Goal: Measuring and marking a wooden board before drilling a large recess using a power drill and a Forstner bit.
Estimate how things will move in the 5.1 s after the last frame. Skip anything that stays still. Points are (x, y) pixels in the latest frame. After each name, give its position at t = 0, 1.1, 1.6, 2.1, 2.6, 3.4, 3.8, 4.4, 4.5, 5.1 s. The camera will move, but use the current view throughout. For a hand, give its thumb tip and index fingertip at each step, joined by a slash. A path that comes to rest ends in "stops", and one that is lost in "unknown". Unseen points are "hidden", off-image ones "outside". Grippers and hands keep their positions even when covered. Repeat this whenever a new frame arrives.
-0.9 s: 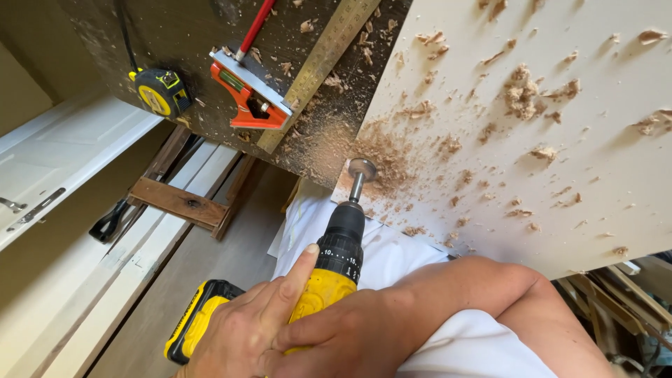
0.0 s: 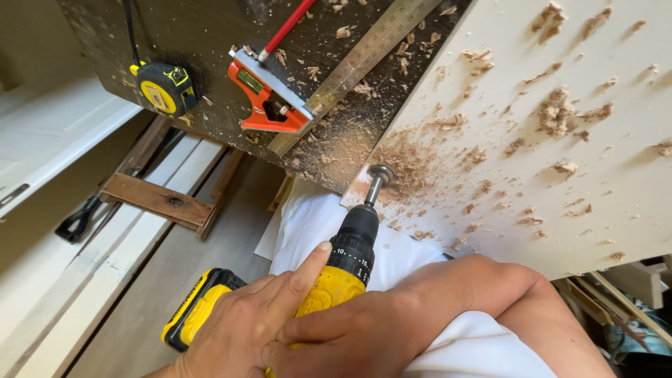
yellow and black cordless drill with Forstner bit: (334, 282) (334, 285) (344, 285) (343, 286) (345, 285) (349, 289) (361, 292) (346, 281) (345, 283) (358, 287)
left hand: (308, 335)/(321, 246) (293, 341)/(321, 248) (313, 337)/(327, 250) (301, 341)/(326, 251) (309, 348)/(330, 248) (309, 350)/(331, 254) (334, 345)/(338, 257) (312, 340)/(331, 247) (305, 346)/(331, 248) (318, 352)/(337, 253)
right hand: outside/(293, 373) outside/(291, 369) outside outside/(306, 376) outside/(296, 367) outside/(314, 376) outside outside/(304, 370) outside/(304, 370) outside/(313, 375)

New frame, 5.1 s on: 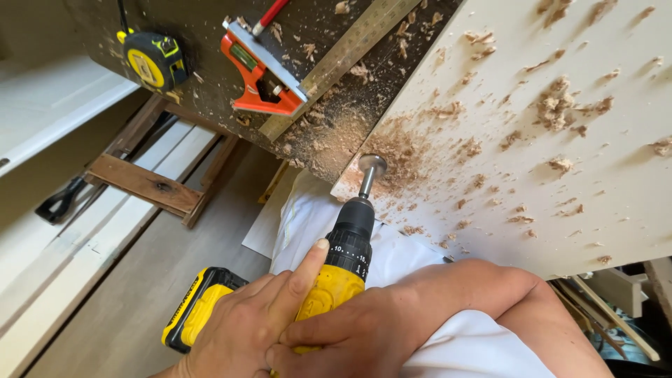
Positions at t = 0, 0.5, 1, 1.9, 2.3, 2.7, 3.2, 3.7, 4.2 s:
left hand: (292, 342)/(318, 244) (284, 337)/(314, 239) (303, 337)/(319, 245) (306, 339)/(324, 243) (300, 337)/(324, 243) (311, 339)/(320, 243) (306, 347)/(324, 249) (302, 335)/(321, 242) (312, 338)/(326, 244)
right hand: (306, 376)/(284, 364) (283, 366)/(271, 355) (307, 376)/(292, 363) (286, 366)/outside (300, 371)/(302, 367) (285, 366)/(294, 371) (309, 377)/(304, 364) (301, 369)/(292, 358) (295, 368)/(310, 373)

